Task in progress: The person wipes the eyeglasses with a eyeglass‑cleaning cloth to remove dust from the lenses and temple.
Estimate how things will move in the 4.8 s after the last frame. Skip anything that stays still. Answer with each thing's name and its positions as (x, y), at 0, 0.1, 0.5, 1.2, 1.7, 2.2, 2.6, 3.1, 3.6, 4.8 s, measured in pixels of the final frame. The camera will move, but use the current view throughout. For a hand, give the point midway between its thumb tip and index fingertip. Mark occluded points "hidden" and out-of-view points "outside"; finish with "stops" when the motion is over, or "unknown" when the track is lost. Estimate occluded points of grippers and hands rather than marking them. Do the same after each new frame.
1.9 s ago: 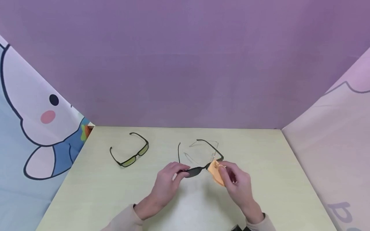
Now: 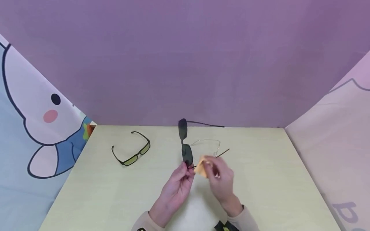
black sunglasses with dark lenses: (184, 142) (185, 143) (185, 142) (203, 157) (211, 165) (201, 161) (190, 154) (189, 153) (189, 157) (207, 183)
orange cleaning cloth: (202, 167) (204, 166) (211, 162) (204, 186) (203, 162) (213, 167) (204, 175) (201, 178) (223, 161) (228, 158)
left hand: (186, 163) (185, 163) (187, 163) (196, 176) (198, 180) (194, 178) (189, 173) (188, 171) (186, 177) (190, 192)

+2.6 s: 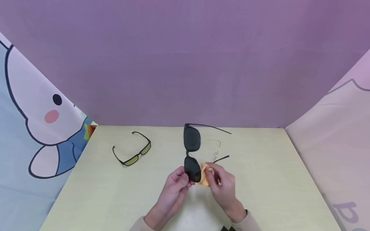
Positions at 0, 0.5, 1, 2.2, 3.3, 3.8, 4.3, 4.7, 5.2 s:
black sunglasses with dark lenses: (190, 154) (189, 153) (190, 157) (208, 183) (203, 175) (205, 173) (200, 171) (206, 177) (209, 178)
orange cleaning cloth: (205, 175) (202, 178) (224, 161) (228, 158) (223, 155) (222, 153) (223, 157) (225, 155) (224, 154)
left hand: (189, 173) (188, 171) (187, 176) (191, 193) (187, 189) (192, 190) (191, 191) (197, 196) (199, 197)
right hand: (208, 167) (206, 169) (228, 156) (226, 153) (223, 157) (226, 157) stops

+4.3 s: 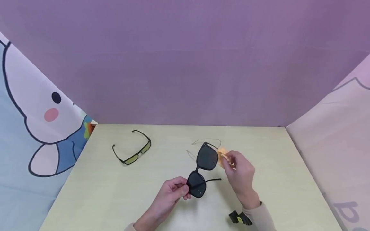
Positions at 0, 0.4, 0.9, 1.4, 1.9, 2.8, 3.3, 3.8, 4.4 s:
black sunglasses with dark lenses: (200, 170) (206, 176) (210, 177) (201, 171) (186, 162) (172, 161) stops
orange cleaning cloth: (223, 156) (225, 154) (224, 153) (224, 159) (224, 167) (222, 170) (222, 171) (223, 172) (227, 174)
left hand: (191, 190) (197, 195) (199, 196) (191, 190) (173, 177) (158, 167) (157, 165) (165, 164) (207, 166)
right hand: (226, 155) (227, 156) (226, 155) (226, 157) (229, 167) (228, 171) (228, 171) (228, 172) (233, 174)

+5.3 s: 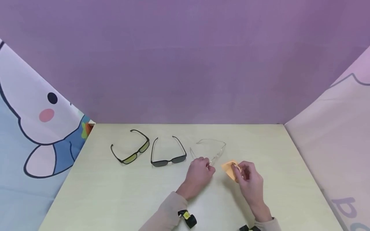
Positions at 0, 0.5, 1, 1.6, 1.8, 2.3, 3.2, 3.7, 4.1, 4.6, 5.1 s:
thin metal-framed clear eyeglasses: (217, 155) (217, 160) (214, 163) (211, 166) (210, 166) (210, 167) (207, 164) stops
orange cleaning cloth: (230, 170) (217, 173) (207, 173) (198, 177) (195, 179) (196, 178) (194, 179) (196, 179) (205, 171) (204, 171) (201, 173)
left hand: (209, 169) (210, 172) (203, 182) (199, 182) stops
right hand: (236, 169) (221, 168) (208, 171) (202, 173) (200, 175) (201, 173) (201, 175) (202, 176) (207, 169) stops

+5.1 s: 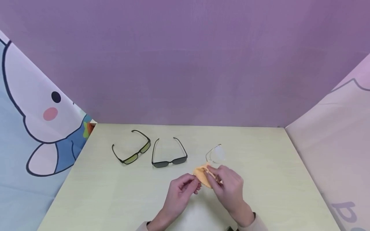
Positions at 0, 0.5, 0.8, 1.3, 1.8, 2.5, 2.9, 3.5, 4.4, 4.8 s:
thin metal-framed clear eyeglasses: (208, 164) (208, 166) (209, 165) (210, 168) (209, 173) stops
orange cleaning cloth: (203, 175) (199, 178) (202, 173) (207, 174) (221, 160) (209, 174) (218, 166) (220, 167) (219, 168) (212, 176)
right hand: (207, 172) (203, 174) (206, 170) (209, 170) (223, 158) (216, 167) (220, 163) (222, 164) (222, 165) (218, 170)

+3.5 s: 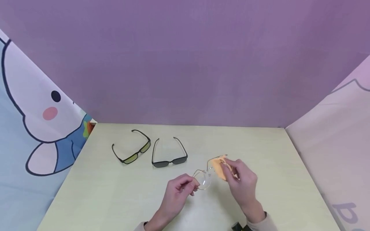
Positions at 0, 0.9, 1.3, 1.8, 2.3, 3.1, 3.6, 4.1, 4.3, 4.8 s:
thin metal-framed clear eyeglasses: (209, 171) (208, 171) (210, 171) (209, 171) (209, 169) (218, 166) (218, 162) (213, 156) stops
orange cleaning cloth: (220, 167) (220, 168) (213, 176) (217, 173) (223, 168) (212, 177) (210, 177) (209, 174) stops
left hand: (196, 185) (196, 185) (197, 184) (196, 184) (195, 184) (199, 179) (201, 176) (201, 176) stops
right hand: (222, 164) (222, 166) (219, 170) (220, 170) (224, 165) (214, 172) (208, 172) (205, 169) stops

